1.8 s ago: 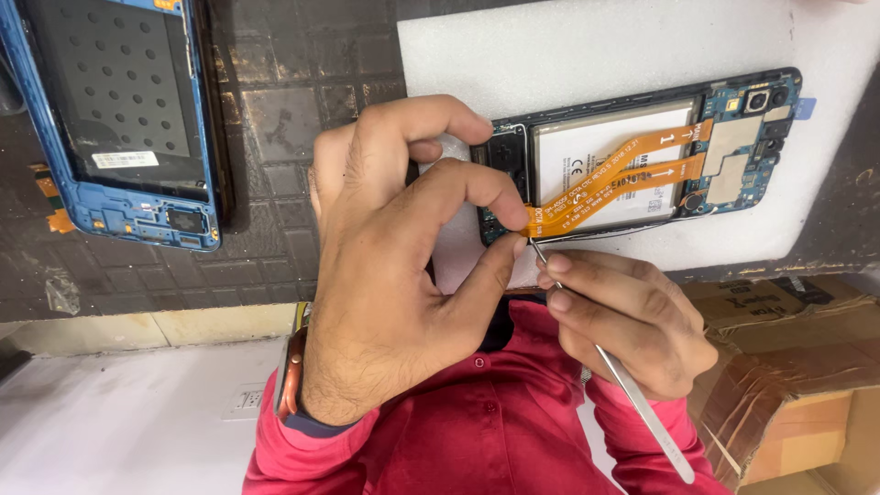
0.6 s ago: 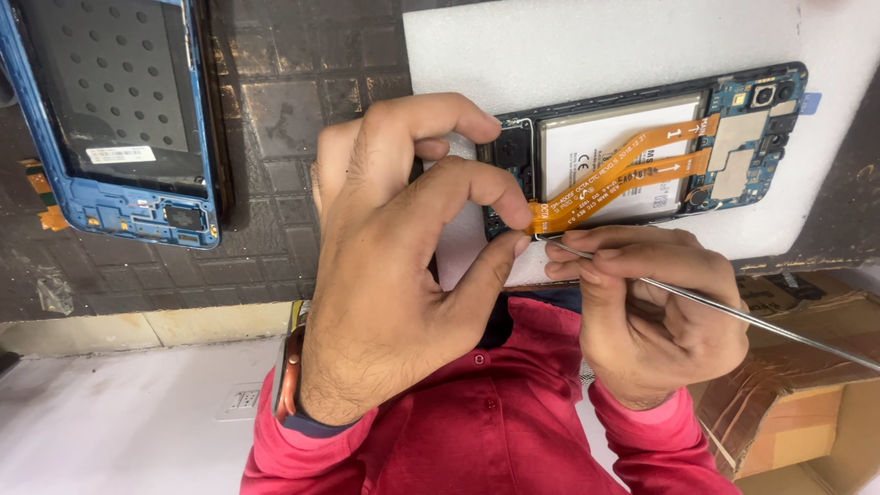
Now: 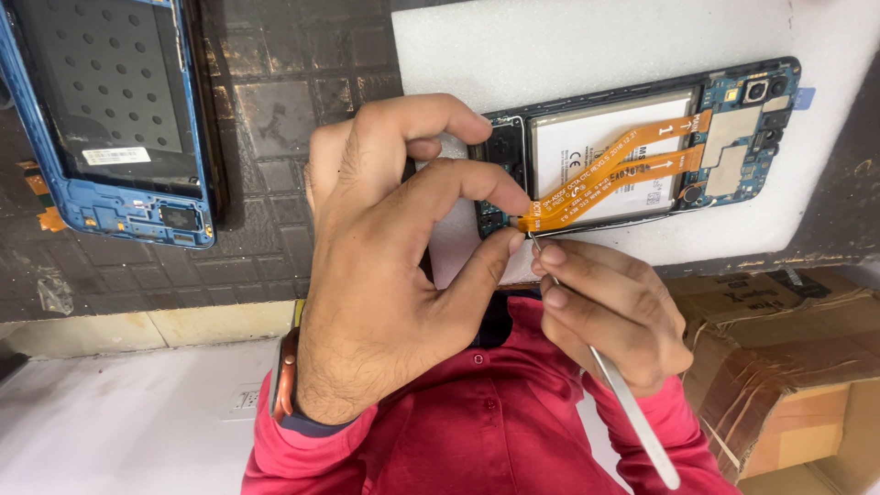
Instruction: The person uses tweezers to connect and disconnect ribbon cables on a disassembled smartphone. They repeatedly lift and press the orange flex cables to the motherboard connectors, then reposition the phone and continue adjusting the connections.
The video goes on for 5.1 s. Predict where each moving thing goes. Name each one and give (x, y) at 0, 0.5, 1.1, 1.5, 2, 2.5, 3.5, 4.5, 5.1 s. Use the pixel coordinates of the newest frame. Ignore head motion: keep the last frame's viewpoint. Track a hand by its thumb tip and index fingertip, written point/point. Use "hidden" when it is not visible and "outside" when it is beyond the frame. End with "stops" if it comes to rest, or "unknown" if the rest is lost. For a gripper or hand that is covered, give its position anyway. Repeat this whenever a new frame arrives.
metal tweezers: (602, 363) (641, 355) (668, 341) (649, 355) (688, 307) (720, 266) (707, 332) (750, 243) (702, 349)
left hand: (511, 241)/(515, 204) (509, 243)/(519, 193) (510, 241)/(521, 193) (515, 241)/(526, 191) (518, 247)/(524, 192) (514, 244)/(525, 190) (510, 244)/(526, 191) (520, 241)/(528, 183) (523, 242)/(525, 190)
right hand: (536, 275)/(564, 289) (555, 281)/(578, 285) (570, 257)/(597, 264) (559, 269)/(589, 282) (729, 224)/(792, 218) (708, 223)/(721, 212) (656, 245)/(699, 259) (728, 211)/(754, 205) (611, 316)/(641, 291)

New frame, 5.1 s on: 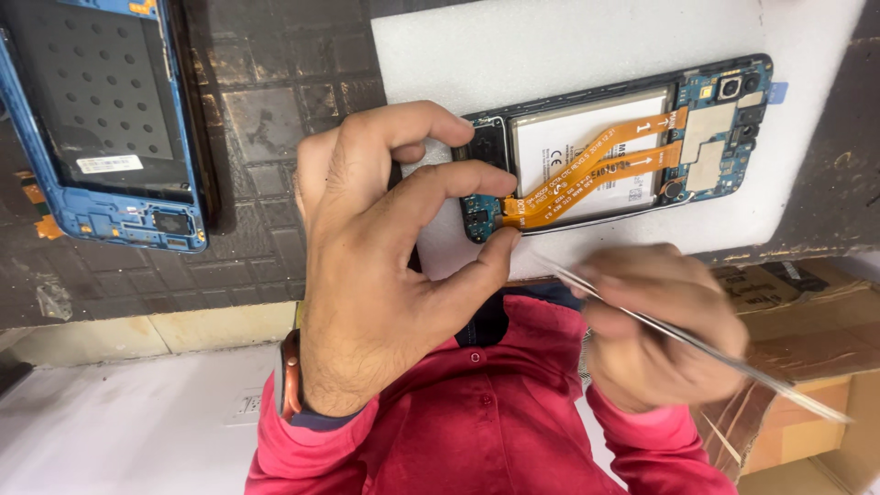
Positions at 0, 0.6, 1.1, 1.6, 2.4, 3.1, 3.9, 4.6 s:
opened smartphone with orange flex cables: (612, 150) (613, 153) (614, 149) (617, 147) (610, 145) (623, 142) (626, 134) (627, 128)
metal tweezers: (685, 338) (647, 331) (669, 327) (716, 319) (790, 304) (805, 299) (845, 269) outside
left hand: (506, 236)/(504, 184) (505, 242)/(504, 187) (508, 244)/(504, 188) (508, 240)/(505, 183) (505, 238)/(502, 182) (653, 204)/(640, 93) (681, 186)/(708, 36) (670, 186)/(706, 40)
right hand: (594, 308)/(626, 283) (563, 272)/(588, 264) (580, 259)/(603, 254) (631, 249)/(653, 245) (704, 241)/(715, 242) (724, 240)/(736, 238) (751, 211)/(770, 221) (835, 244)/(828, 221)

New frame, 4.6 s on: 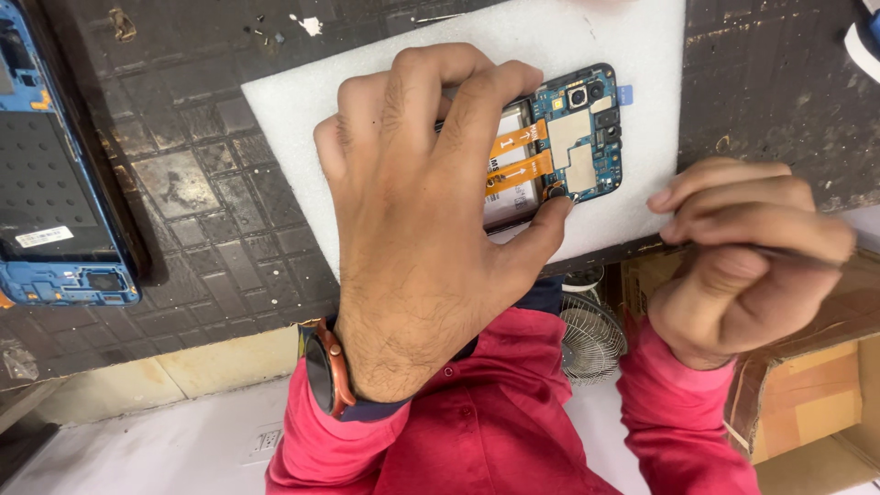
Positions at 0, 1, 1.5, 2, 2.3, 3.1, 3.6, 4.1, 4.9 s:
metal tweezers: (784, 252) (629, 270) (778, 185) (701, 122) (679, 108) (679, 113) (667, 98) stops
right hand: (700, 246)/(709, 218) (638, 223)/(605, 191) (736, 187)/(719, 176) (630, 169)/(661, 133) (588, 188)/(645, 128) (584, 187)/(643, 132) (586, 190)/(640, 132) (586, 190)/(652, 126) (605, 163)/(650, 121)

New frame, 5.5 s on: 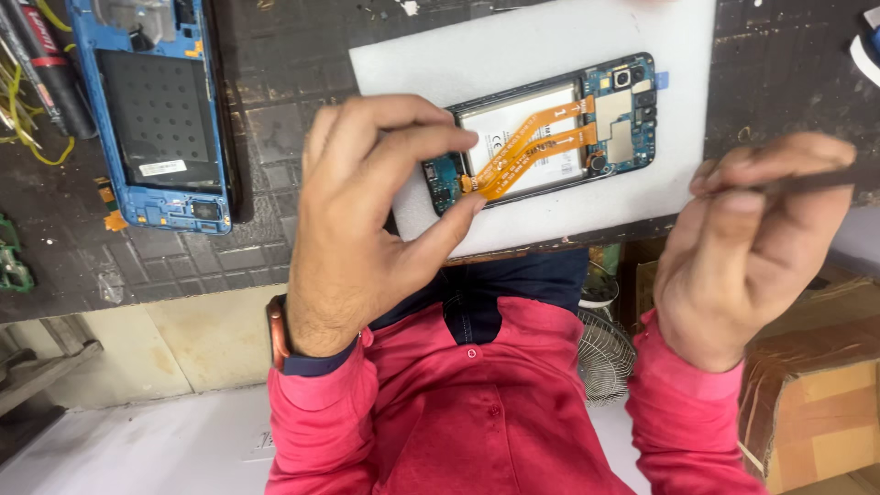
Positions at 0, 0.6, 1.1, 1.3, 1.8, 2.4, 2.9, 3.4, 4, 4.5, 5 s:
metal tweezers: (804, 182) (579, 271) (570, 269) (572, 270) (577, 268) (585, 260) (586, 263) (582, 265) (563, 267) (570, 270) (573, 269)
left hand: (464, 202)/(455, 146) (446, 195)/(449, 152) (447, 193)/(450, 151) (447, 194)/(450, 152) (446, 205)/(446, 150) (449, 204)/(450, 148) (454, 213)/(453, 150) (448, 210)/(449, 154) (425, 214)/(448, 155) (444, 222)/(448, 156) (447, 212)/(451, 158)
right hand: (734, 183)/(738, 175) (495, 246)/(540, 233) (490, 240)/(535, 232) (493, 239)/(537, 235) (498, 240)/(545, 231) (511, 226)/(554, 220) (509, 227)/(554, 222) (505, 230)/(552, 226) (487, 234)/(534, 232) (495, 232)/(540, 232) (498, 230)/(544, 232)

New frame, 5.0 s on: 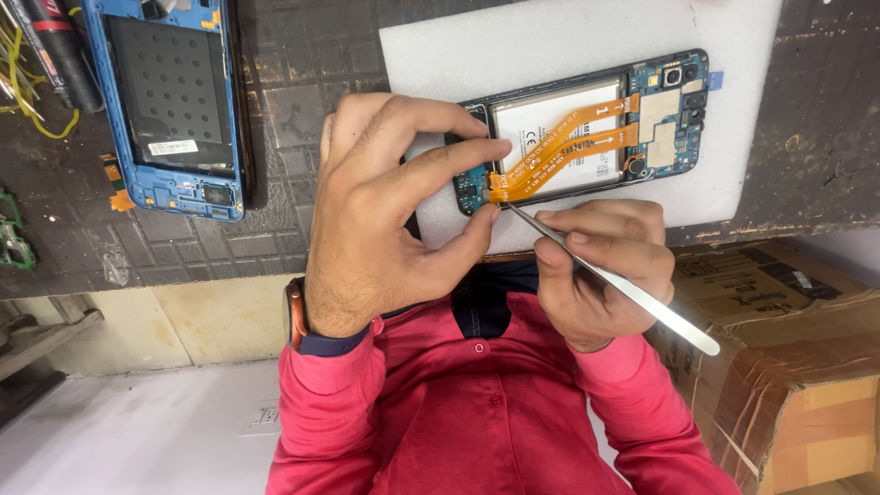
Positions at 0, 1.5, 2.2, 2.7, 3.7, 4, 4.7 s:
metal tweezers: (612, 278) (621, 275) (632, 273) (648, 277) (796, 295) (730, 298) (577, 266)
left hand: (484, 211)/(497, 155) (493, 207)/(497, 146) (491, 207)/(499, 146) (492, 205)/(500, 144) (498, 199)/(505, 140) (509, 195)/(507, 139) (505, 202)/(504, 143)
right hand: (533, 233)/(584, 237) (539, 237)/(593, 232) (550, 226)/(600, 229) (572, 218)/(615, 232) (758, 289)/(753, 263) (707, 243)/(707, 220) (586, 249)/(554, 206)

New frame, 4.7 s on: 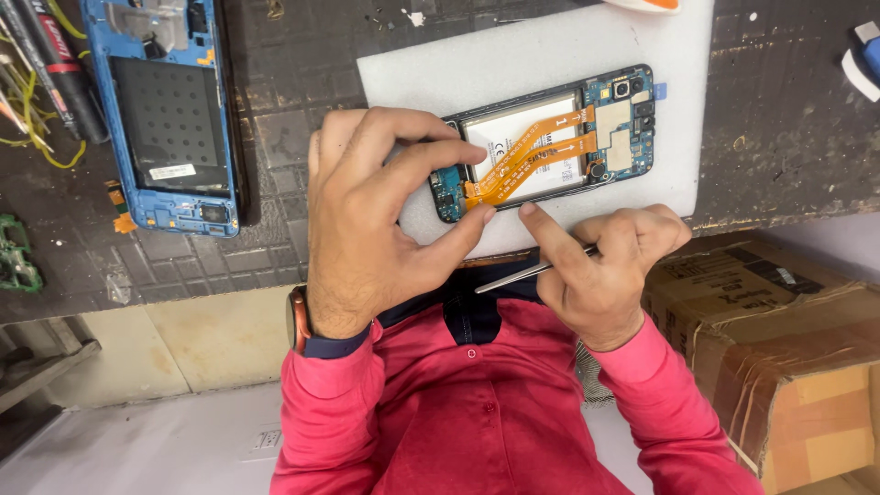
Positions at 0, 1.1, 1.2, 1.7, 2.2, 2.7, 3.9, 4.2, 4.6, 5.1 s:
opened smartphone with orange flex cables: (539, 143) (538, 159) (539, 157) (550, 158) (575, 148) (553, 166) (495, 148) (504, 150) stops
metal tweezers: (550, 265) (680, 225) (678, 223) (677, 224) (710, 218) (710, 131) (679, 112) stops
left hand: (479, 209)/(472, 156) (535, 225)/(531, 95) (534, 221)/(530, 99) (528, 211)/(530, 112) (567, 239)/(531, 120) (560, 228)/(564, 132) (556, 189)/(564, 139) (559, 197)/(563, 143) (559, 197)/(560, 139) (577, 205)/(569, 154)
right hand: (562, 250)/(528, 212) (677, 202)/(684, 180) (676, 202)/(685, 180) (673, 214)/(685, 180) (692, 209)/(720, 174) (691, 165)/(693, 149) (592, 240)/(597, 229) (576, 238)/(588, 228) (573, 237)/(584, 226) (573, 234)/(578, 223)

